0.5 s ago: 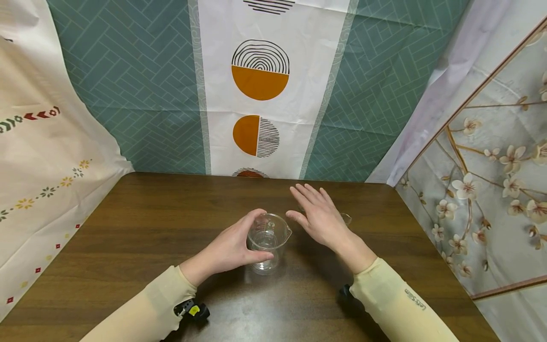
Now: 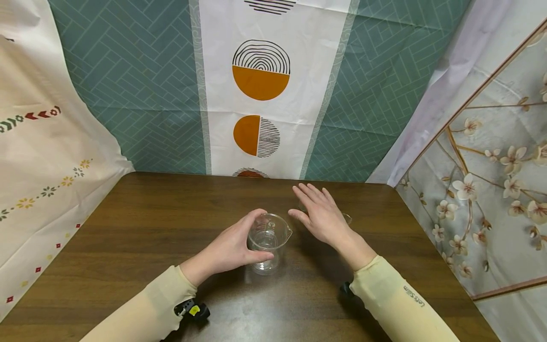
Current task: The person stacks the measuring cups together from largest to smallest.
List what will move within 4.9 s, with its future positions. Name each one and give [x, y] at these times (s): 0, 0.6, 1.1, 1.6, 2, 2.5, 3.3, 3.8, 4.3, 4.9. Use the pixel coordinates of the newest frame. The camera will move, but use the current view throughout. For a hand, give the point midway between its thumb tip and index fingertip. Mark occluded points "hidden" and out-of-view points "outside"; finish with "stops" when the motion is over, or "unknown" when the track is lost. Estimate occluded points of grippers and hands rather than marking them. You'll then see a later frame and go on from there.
right hand: [290, 199] [293, 196] [297, 194] [300, 194] [300, 192] [301, 191] [304, 191] stops

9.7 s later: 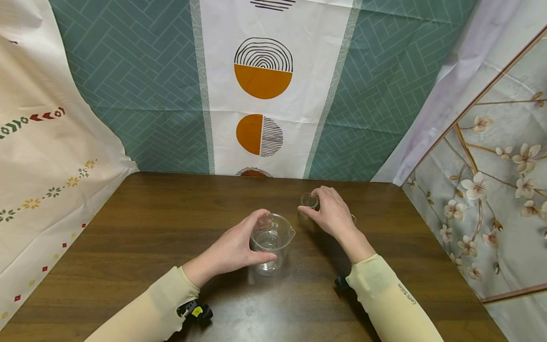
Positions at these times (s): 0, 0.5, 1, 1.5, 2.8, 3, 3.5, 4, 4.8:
small clear glass beaker: [308, 203] [307, 205] [307, 205] [305, 206] [302, 206] [302, 206] [301, 206] [300, 206] [291, 211]
right hand: [303, 203] [304, 205] [303, 206] [300, 206] [296, 207] [296, 207] [295, 207] [293, 209] [284, 216]

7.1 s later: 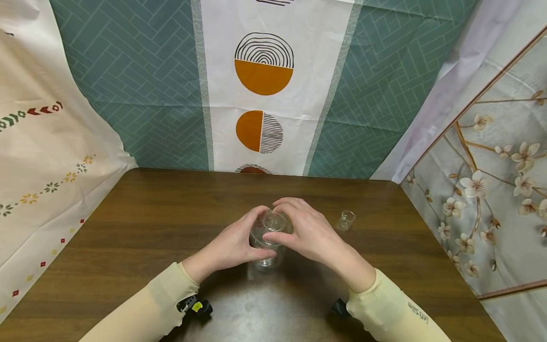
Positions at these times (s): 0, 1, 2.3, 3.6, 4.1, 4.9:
small clear glass beaker: [273, 225] [271, 228] [269, 231] [269, 234] stops
right hand: [266, 227] [265, 230] [265, 233] [265, 238] stops

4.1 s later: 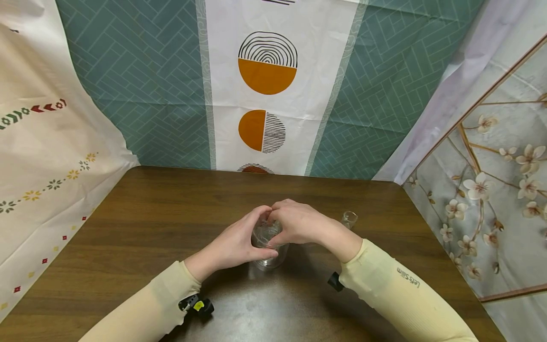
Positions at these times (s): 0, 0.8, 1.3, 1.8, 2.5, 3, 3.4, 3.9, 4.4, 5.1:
right hand: [267, 238] [268, 239] [269, 238] [268, 237] [268, 228] [274, 225] [276, 223] [279, 221] [281, 219] [286, 215]

